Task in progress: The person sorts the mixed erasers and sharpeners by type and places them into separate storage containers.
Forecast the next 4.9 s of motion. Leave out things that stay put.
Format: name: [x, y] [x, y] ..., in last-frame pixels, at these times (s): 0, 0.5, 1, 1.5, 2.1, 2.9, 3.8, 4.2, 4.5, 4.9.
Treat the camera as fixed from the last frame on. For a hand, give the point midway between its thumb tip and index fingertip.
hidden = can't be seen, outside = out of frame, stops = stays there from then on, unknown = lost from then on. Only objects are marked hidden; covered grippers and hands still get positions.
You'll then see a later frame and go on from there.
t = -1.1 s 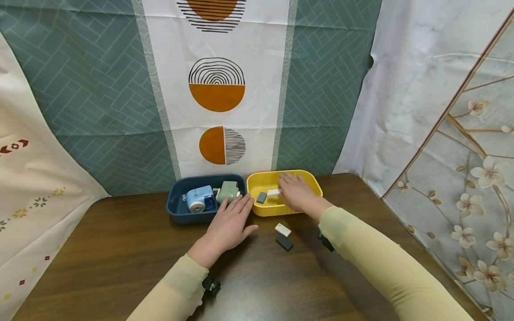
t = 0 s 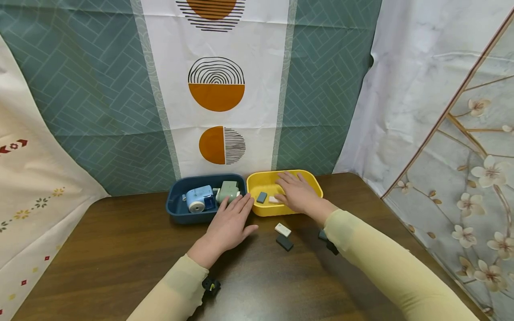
right hand: [274, 190] [277, 193] [279, 198] [281, 203] [285, 210] [288, 221] [289, 232] [289, 238] [288, 242] [286, 244]

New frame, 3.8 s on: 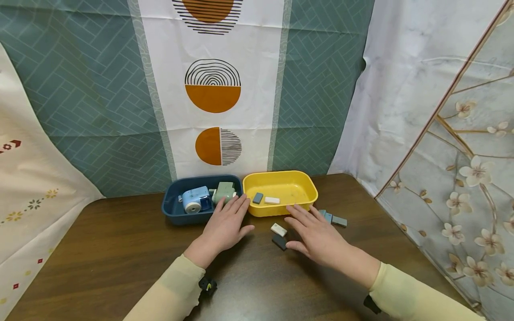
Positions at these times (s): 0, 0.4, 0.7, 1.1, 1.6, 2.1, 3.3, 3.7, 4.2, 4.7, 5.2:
black eraser: [279, 242] [279, 242] [279, 242] [279, 242] [279, 242] [279, 242] [280, 242] [280, 242] [281, 240] [282, 233] [286, 222]
right hand: [284, 232] [285, 238] [284, 241] [282, 243] [283, 248] [282, 248] [283, 245] [284, 244] [286, 241] [288, 236] [292, 226]

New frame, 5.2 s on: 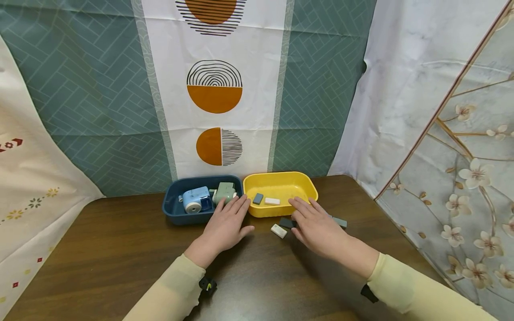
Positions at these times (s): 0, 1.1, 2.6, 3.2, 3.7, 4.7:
black eraser: [287, 223] [289, 206] [287, 192] [286, 190] [285, 190] [281, 188]
right hand: [292, 227] [295, 209] [293, 197] [291, 195] [289, 194] [284, 189]

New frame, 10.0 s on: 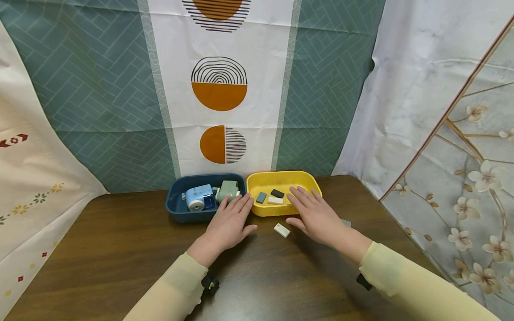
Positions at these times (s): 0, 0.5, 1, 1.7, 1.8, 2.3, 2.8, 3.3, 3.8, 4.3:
right hand: [286, 209] [285, 218] [283, 227] [283, 234] stops

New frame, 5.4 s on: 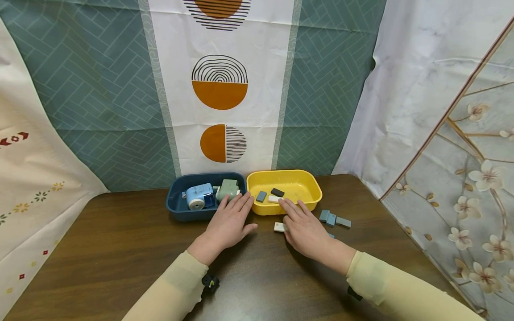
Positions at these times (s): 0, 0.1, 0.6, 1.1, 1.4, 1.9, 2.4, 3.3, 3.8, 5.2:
white eraser: [280, 227] [280, 227] [282, 227] [285, 224] [288, 221] [292, 212] [296, 203] [299, 191] [296, 190] [291, 191]
right hand: [284, 228] [283, 228] [286, 229] [289, 226] [292, 224] [296, 215] [301, 207] [302, 195] [300, 194] [293, 195]

